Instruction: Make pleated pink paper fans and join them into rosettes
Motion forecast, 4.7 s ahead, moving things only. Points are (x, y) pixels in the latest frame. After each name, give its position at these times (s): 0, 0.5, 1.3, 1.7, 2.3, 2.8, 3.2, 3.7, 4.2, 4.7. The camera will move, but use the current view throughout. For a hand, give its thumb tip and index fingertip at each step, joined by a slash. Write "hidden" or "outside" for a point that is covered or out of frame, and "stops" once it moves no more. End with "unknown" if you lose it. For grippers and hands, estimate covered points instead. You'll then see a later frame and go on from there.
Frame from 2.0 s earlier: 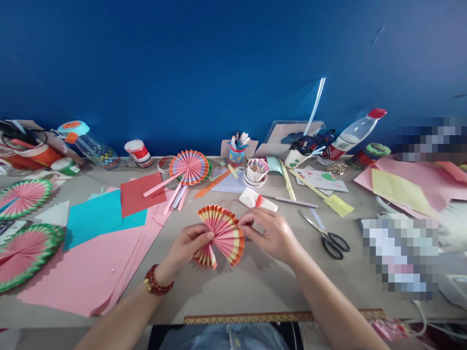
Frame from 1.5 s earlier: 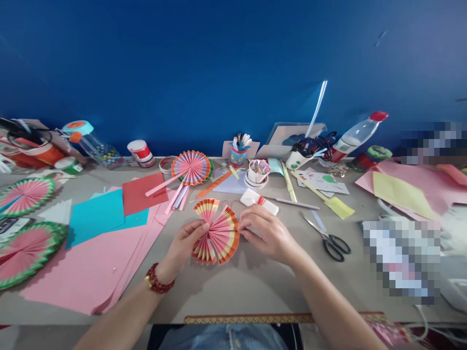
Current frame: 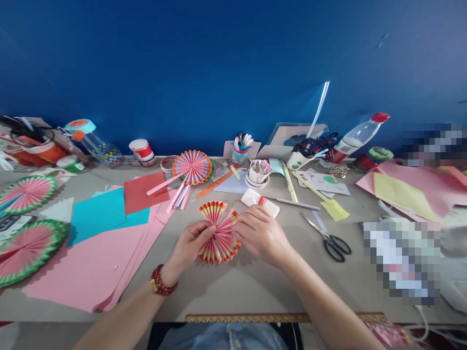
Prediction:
left hand: (216, 226)/(216, 234) (215, 227)/(216, 234) (221, 229)/(222, 237) (222, 231)/(223, 238) (222, 231)/(224, 236) (214, 226)/(216, 229) (211, 225)/(214, 227) (210, 223)/(213, 228) (210, 223)/(211, 223) (208, 224)/(213, 222)
right hand: (236, 228)/(237, 232) (238, 227)/(233, 230) (228, 230)/(225, 235) (227, 232)/(229, 242) (228, 231)/(228, 237) (240, 230)/(238, 224) (237, 232)/(233, 223) (239, 225)/(235, 222) (241, 225)/(235, 226) (253, 211)/(248, 206)

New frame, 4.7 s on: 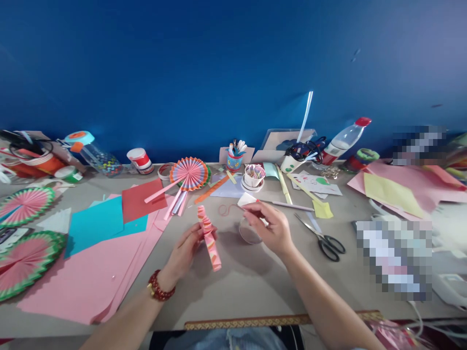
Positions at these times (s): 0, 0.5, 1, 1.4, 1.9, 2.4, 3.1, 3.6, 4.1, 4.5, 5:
pleated pink paper fan with orange and yellow rim: (209, 237) (208, 242) (221, 260) (223, 250) (223, 249) (222, 248) (214, 242) (216, 243) (218, 244) stops
thin roll of double-sided tape: (250, 230) (248, 222) (230, 216) (218, 215) stops
left hand: (205, 229)/(210, 227) (208, 230)/(213, 234) (220, 246)/(227, 248) (211, 244)/(222, 237) (211, 242)/(223, 235) (212, 241)/(225, 234) (205, 233)/(216, 230) (206, 236)/(218, 230) (209, 236)/(219, 231) stops
right hand: (248, 214)/(242, 209) (254, 231)/(252, 232) (238, 216)/(239, 219) (234, 224)/(233, 220) (232, 226)/(231, 223) (234, 225)/(237, 225) (238, 224)/(241, 227) (233, 228)/(229, 221) (233, 232)/(225, 223) (232, 233)/(225, 232) (231, 233)/(226, 233)

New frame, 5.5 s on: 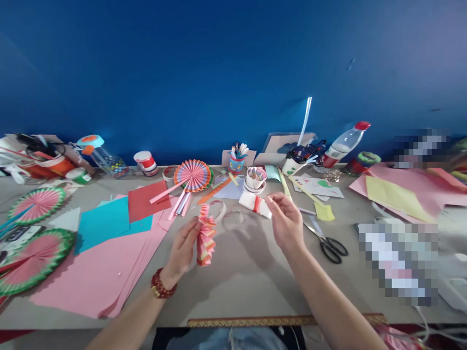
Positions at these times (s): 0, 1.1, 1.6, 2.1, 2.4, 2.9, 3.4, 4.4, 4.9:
pleated pink paper fan with orange and yellow rim: (205, 236) (225, 271) (225, 267) (219, 257) (221, 257) (223, 259) (222, 260) (224, 257) (225, 257)
short white strip of tape: hidden hidden hidden hidden (235, 222) (225, 232) (223, 234) (222, 230) (222, 229)
left hand: (201, 225)/(209, 226) (226, 262)/(232, 256) (221, 256)/(228, 241) (220, 248)/(224, 226) (222, 247)/(225, 224) (222, 249)/(224, 222) stops
right hand: (264, 200)/(262, 202) (232, 238)/(244, 192) (232, 232)/(250, 192) (245, 219)/(240, 204) (239, 223)/(237, 213) (230, 234)/(226, 223) (228, 235)/(222, 226) (227, 233)/(223, 222) (226, 233)/(222, 218)

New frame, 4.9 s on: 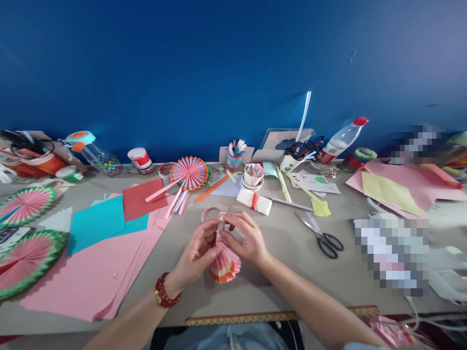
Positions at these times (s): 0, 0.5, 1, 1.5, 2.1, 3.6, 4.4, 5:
pleated pink paper fan with orange and yellow rim: (224, 256) (224, 262) (218, 265) (222, 265) (228, 269) (218, 254) (218, 247) (219, 251)
black-handled scissors: (322, 237) (322, 237) (322, 237) (322, 237) (322, 237) (316, 240) (266, 234) (252, 236)
left hand: (220, 246)/(219, 221) (220, 250)/(223, 229) (218, 251)/(224, 231) (219, 254)/(224, 232) (223, 258)/(230, 241) (229, 228)/(232, 230) (221, 222)/(233, 219) (222, 226)/(227, 221)
right hand: (225, 231)/(221, 217) (224, 235)/(221, 216) (237, 224)/(222, 215) (241, 225)/(226, 213) (227, 230)/(228, 229) (324, 250)/(325, 246) (261, 246)/(257, 231) (264, 239)/(261, 232)

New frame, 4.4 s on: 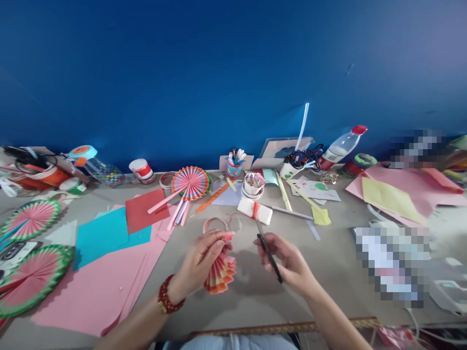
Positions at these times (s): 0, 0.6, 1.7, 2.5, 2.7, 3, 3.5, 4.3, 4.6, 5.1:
pleated pink paper fan with orange and yellow rim: (220, 266) (221, 270) (219, 275) (219, 276) (219, 275) (219, 275) (219, 275) (219, 275) (217, 274) (227, 257)
black-handled scissors: (267, 250) (254, 251) (252, 253) (253, 253) (252, 253) (251, 251) (250, 253) (253, 253) (256, 247) (268, 241)
left hand: (222, 240)/(234, 236) (223, 245)/(228, 237) (224, 247)/(230, 240) (224, 247)/(231, 242) (224, 247)/(230, 242) (224, 247)/(230, 242) (226, 246)/(231, 245) (224, 247)/(230, 242) (225, 247)/(229, 246) (225, 249)/(226, 242)
right hand: (262, 264)/(258, 246) (265, 255)/(261, 248) (261, 256)/(260, 250) (257, 257)/(266, 255) (256, 257)/(266, 256) (256, 256)/(260, 252) (254, 266)/(267, 258) (253, 263)/(268, 259) (257, 253)/(269, 256) (266, 248)/(276, 252)

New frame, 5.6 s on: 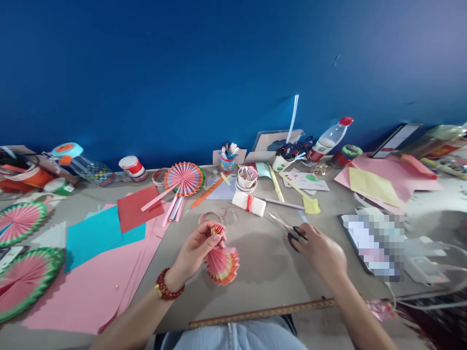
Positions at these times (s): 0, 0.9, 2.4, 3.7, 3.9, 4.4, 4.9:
pleated pink paper fan with orange and yellow rim: (222, 258) (216, 274) (222, 256) (225, 258) stops
left hand: (217, 235)/(221, 230) (222, 237)/(231, 246) (216, 242)/(221, 251) (218, 242)/(220, 254) (218, 241)/(222, 252) (218, 241)/(225, 248) (219, 242)/(227, 247)
right hand: (290, 235)/(299, 236) (225, 241)/(216, 223) (222, 240)/(223, 239) stops

